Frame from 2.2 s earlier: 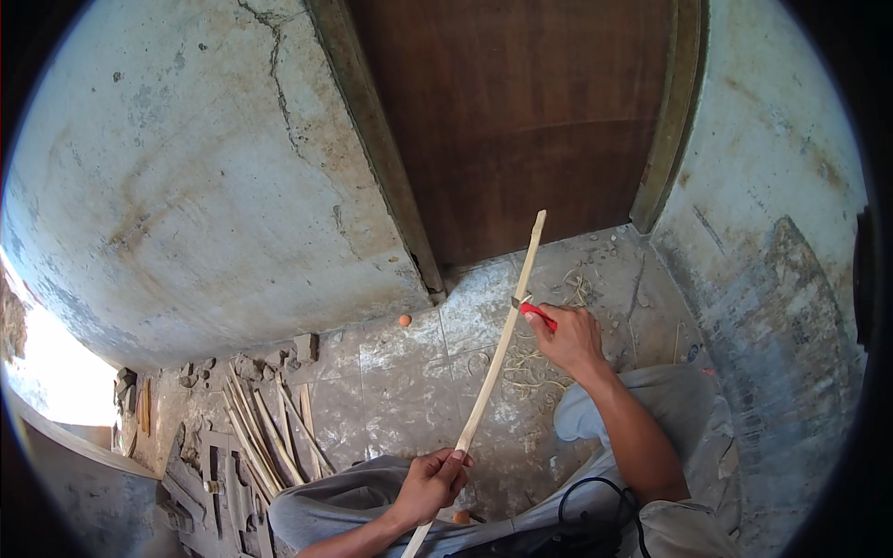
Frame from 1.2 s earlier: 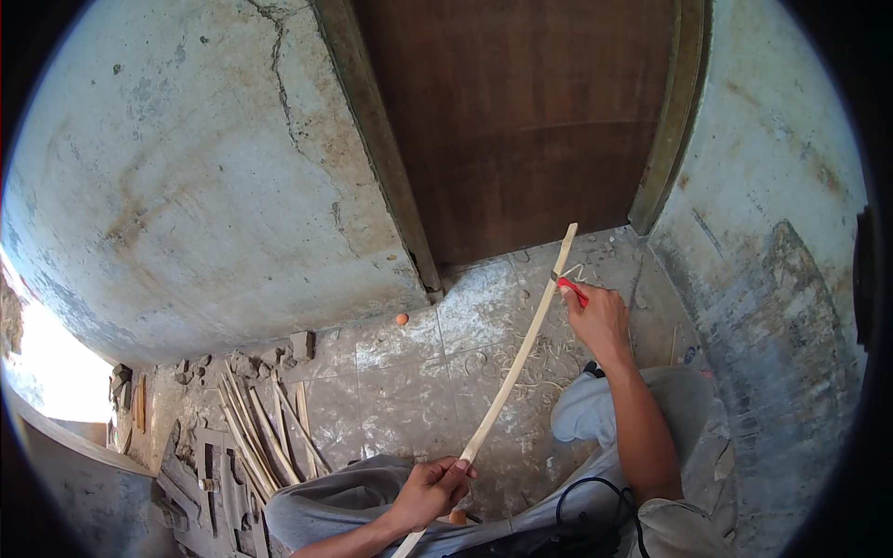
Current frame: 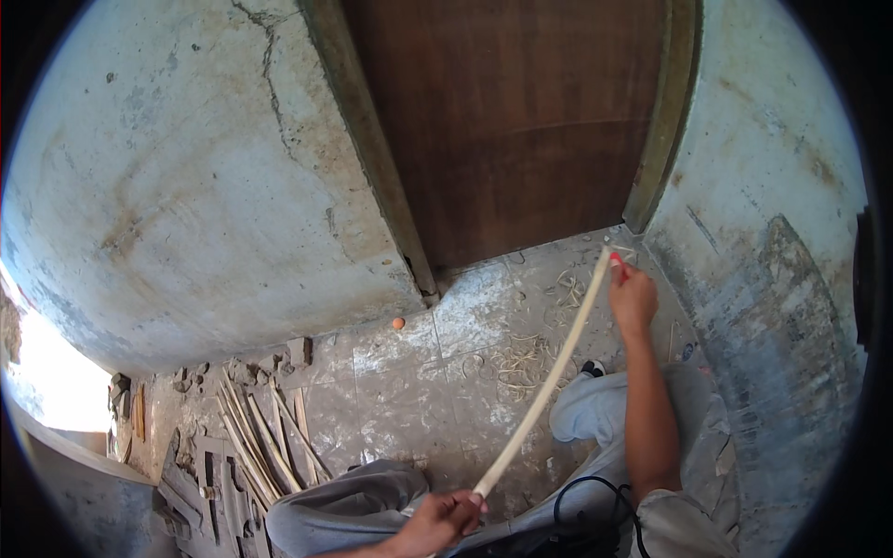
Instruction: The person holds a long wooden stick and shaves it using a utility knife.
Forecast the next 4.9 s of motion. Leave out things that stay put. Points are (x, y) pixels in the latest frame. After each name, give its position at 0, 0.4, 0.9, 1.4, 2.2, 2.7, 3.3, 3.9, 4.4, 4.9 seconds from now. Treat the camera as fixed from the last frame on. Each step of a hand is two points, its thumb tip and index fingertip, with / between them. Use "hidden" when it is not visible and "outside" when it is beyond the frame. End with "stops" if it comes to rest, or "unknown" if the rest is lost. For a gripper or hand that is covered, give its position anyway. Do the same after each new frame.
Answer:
long pale wooden stick: (541, 400) (479, 376) (471, 380) (467, 377) (448, 377) (449, 381) (472, 388) (457, 387) (455, 386) (475, 392)
red utility knife: (617, 261) (556, 282) (499, 350) (488, 365) (464, 415) (462, 415) (503, 348) (472, 401) (470, 398) (506, 348)
left hand: (476, 490)/(484, 509) (449, 459)/(463, 472) (446, 453)/(461, 463) (445, 448)/(459, 458) (436, 441)/(452, 447) (437, 441)/(452, 451) (450, 452)/(463, 464) (443, 446)/(456, 457) (441, 445)/(453, 457) (451, 456)/(464, 471)
right hand: (616, 264)/(618, 271) (558, 287)/(555, 291) (501, 358)/(502, 353) (488, 372)/(490, 366) (466, 425)/(468, 407) (465, 427)/(470, 406) (502, 355)/(509, 348) (475, 411)/(481, 397) (473, 406)/(480, 395) (505, 355)/(513, 354)

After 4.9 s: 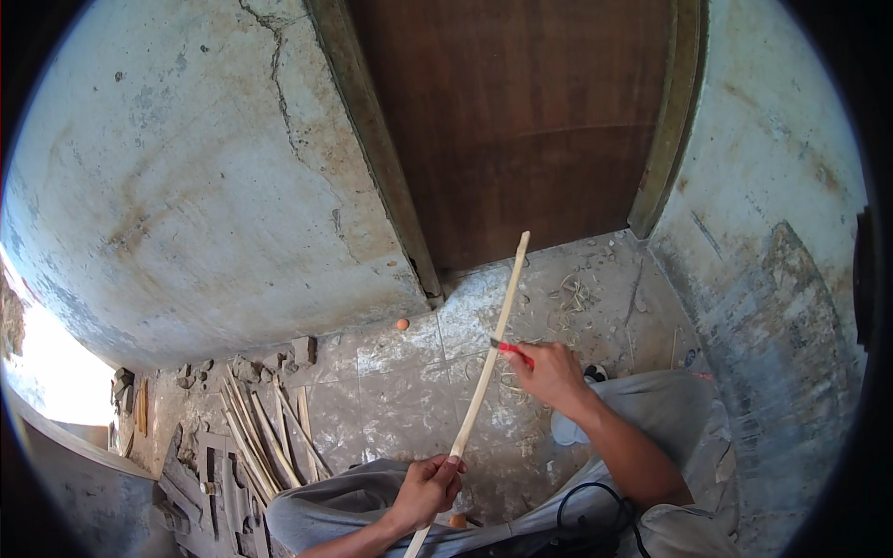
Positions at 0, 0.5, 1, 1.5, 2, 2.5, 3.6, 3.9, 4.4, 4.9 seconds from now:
long pale wooden stick: (479, 393) (461, 387) (479, 384) (500, 390) (480, 385) (476, 394) (471, 385) (467, 386) stops
red utility knife: (511, 350) (475, 403) (507, 354) (548, 309) (507, 364) (487, 385) (486, 385) (485, 378) (486, 368) (495, 355)
left hand: (453, 456)/(465, 471) (443, 447)/(457, 458) (449, 454)/(462, 467) (458, 467)/(469, 481) (454, 451)/(465, 452) (455, 459)/(460, 454) (450, 454)/(459, 452) (450, 453)/(460, 451) (448, 454)/(456, 453) (450, 460)/(458, 459)
right hand: (509, 357)/(518, 356) (478, 411)/(483, 402) (505, 364)/(511, 356) (544, 317)/(549, 319) (507, 365)/(511, 360) (486, 396)/(493, 387) (487, 396)/(496, 386) (486, 388)/(494, 378) (486, 376)/(495, 367) (495, 362)/(504, 355)

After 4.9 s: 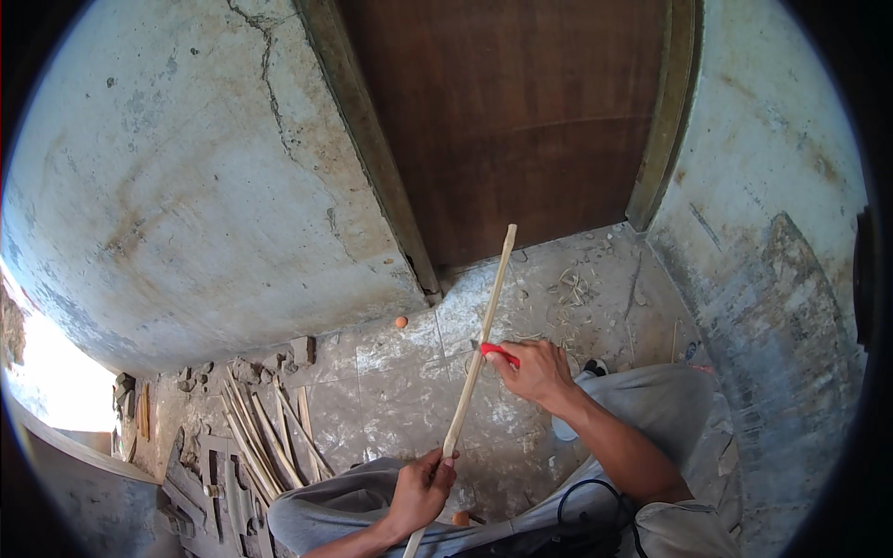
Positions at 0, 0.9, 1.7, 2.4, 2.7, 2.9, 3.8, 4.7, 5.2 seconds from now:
long pale wooden stick: (467, 391) (455, 404) (457, 360) (446, 375) (446, 375) (446, 375) (459, 375) (454, 383) (467, 383)
red utility knife: (494, 352) (536, 305) (474, 383) (461, 395) (462, 390) (462, 389) (475, 391) (476, 373) (498, 340)
left hand: (451, 458)/(458, 458) (420, 507)/(429, 507) (443, 412)/(458, 413) (436, 424)/(450, 433) (438, 424)/(450, 431) (438, 425)/(450, 434) (441, 436)/(457, 441) (440, 438)/(453, 450) (449, 445)/(459, 457)
right hand: (494, 359)/(503, 351) (535, 309)/(539, 312) (473, 393)/(480, 384) (462, 405)/(471, 390) (463, 401)/(473, 387) (464, 399)/(473, 386) (479, 394)/(485, 383) (476, 382)/(485, 371) (501, 344)/(510, 335)

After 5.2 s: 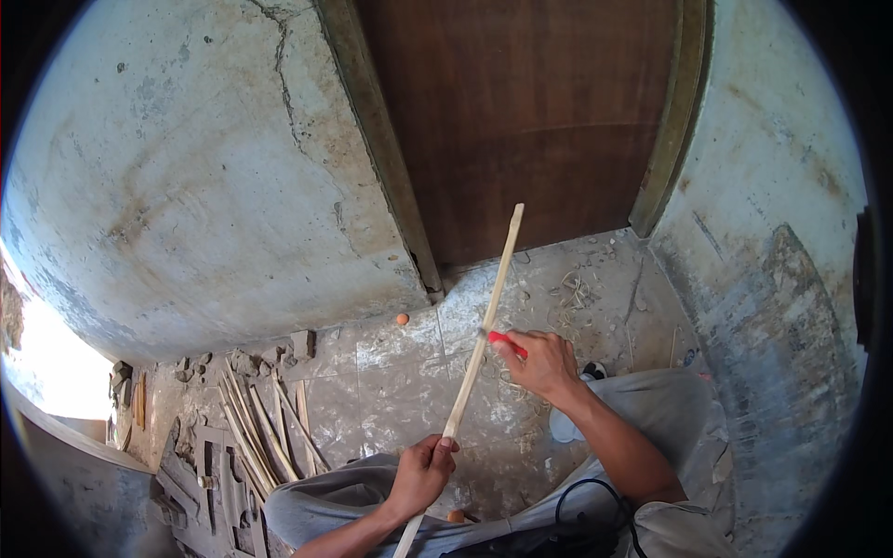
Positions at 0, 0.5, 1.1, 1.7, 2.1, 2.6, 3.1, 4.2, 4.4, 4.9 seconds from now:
long pale wooden stick: (469, 381) (469, 377) (460, 382) (489, 388) (456, 382) (455, 382) (451, 381) (466, 384) (475, 384) (505, 383)
red utility knife: (501, 339) (515, 336) (472, 404) (532, 325) (473, 405) (469, 403) (466, 397) (495, 352) (510, 343) (563, 292)
left hand: (449, 443)/(459, 454) (446, 437)/(461, 448) (442, 435)/(457, 446) (457, 449)/(467, 463) (440, 432)/(455, 443) (441, 434)/(454, 447) (438, 430)/(447, 445) (447, 440)/(450, 451) (451, 445)/(455, 454) (464, 456)/(470, 465)
right hand: (504, 343)/(512, 334) (514, 338)/(518, 334) (475, 410)/(483, 400) (521, 333)/(527, 333) (475, 411)/(480, 400) (471, 415)/(478, 401) (468, 408)/(474, 394) (487, 373)/(496, 364) (507, 350)/(515, 343) (561, 294)/(564, 294)

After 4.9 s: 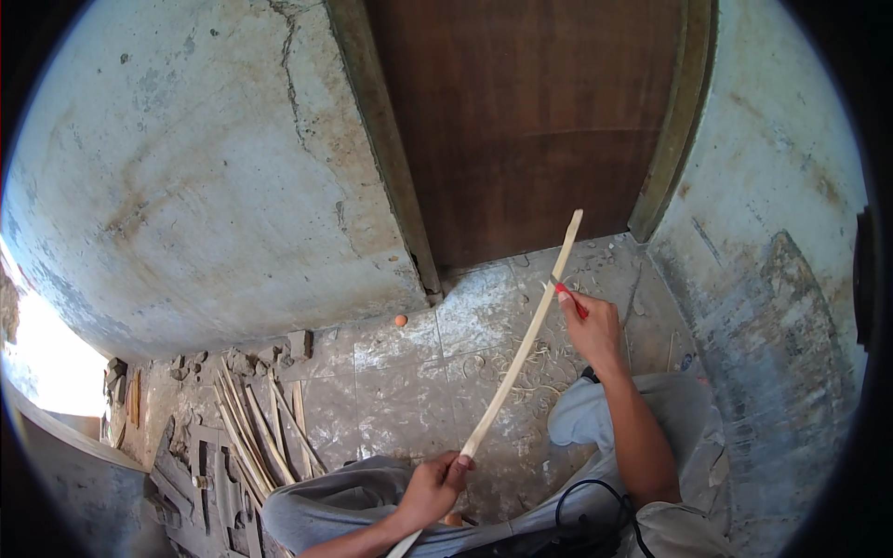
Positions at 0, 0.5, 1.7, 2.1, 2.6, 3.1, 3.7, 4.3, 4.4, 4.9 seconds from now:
long pale wooden stick: (507, 385) (462, 380) (462, 384) (461, 384) (464, 389) (482, 395) (497, 397) (455, 387) stops
red utility knife: (565, 294) (481, 396) (480, 393) (480, 385) (495, 356) (527, 320) (560, 293) (468, 405) (469, 404) (468, 396)
left hand: (465, 458)/(471, 467) (443, 437)/(457, 446) (446, 437)/(461, 448) (446, 435)/(459, 447) (449, 443)/(460, 455) (459, 455)/(466, 467) (465, 455)/(471, 467) (446, 438)/(453, 442) stops
right hand: (564, 297)/(566, 297) (482, 405)/(486, 390) (481, 405)/(487, 389) (480, 395)/(489, 383) (493, 363)/(503, 355) (521, 328)/(526, 326) (557, 297)/(562, 298) (468, 417)/(474, 403) (469, 416)/(474, 402) (469, 406)/(478, 394)

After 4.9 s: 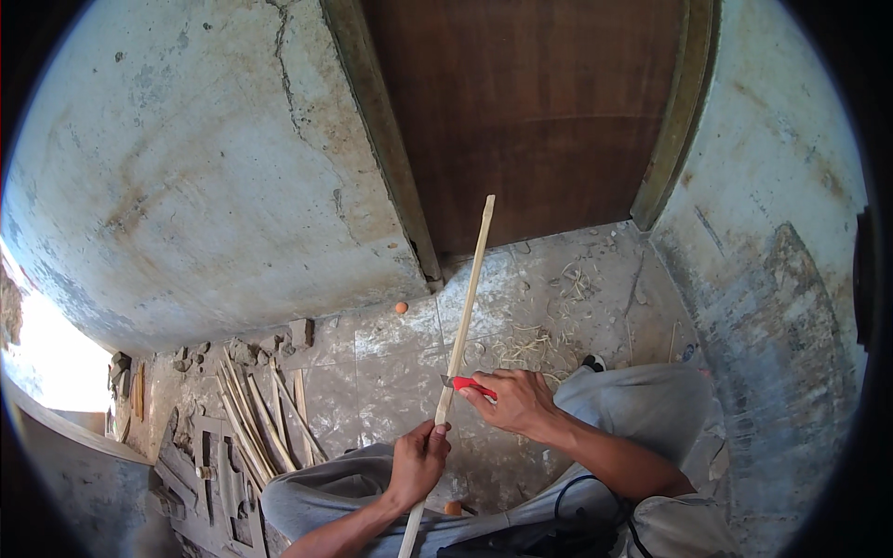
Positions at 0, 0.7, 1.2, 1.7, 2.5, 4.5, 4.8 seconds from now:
red utility knife: (466, 384) (470, 384) (468, 390) (465, 383) (547, 289) (487, 343) (492, 339)
right hand: (467, 394)/(476, 382) (472, 391)/(475, 378) (468, 400)/(477, 388) (465, 391)/(475, 378) (546, 295)/(547, 294) (485, 352)/(493, 342) (489, 347)/(499, 339)

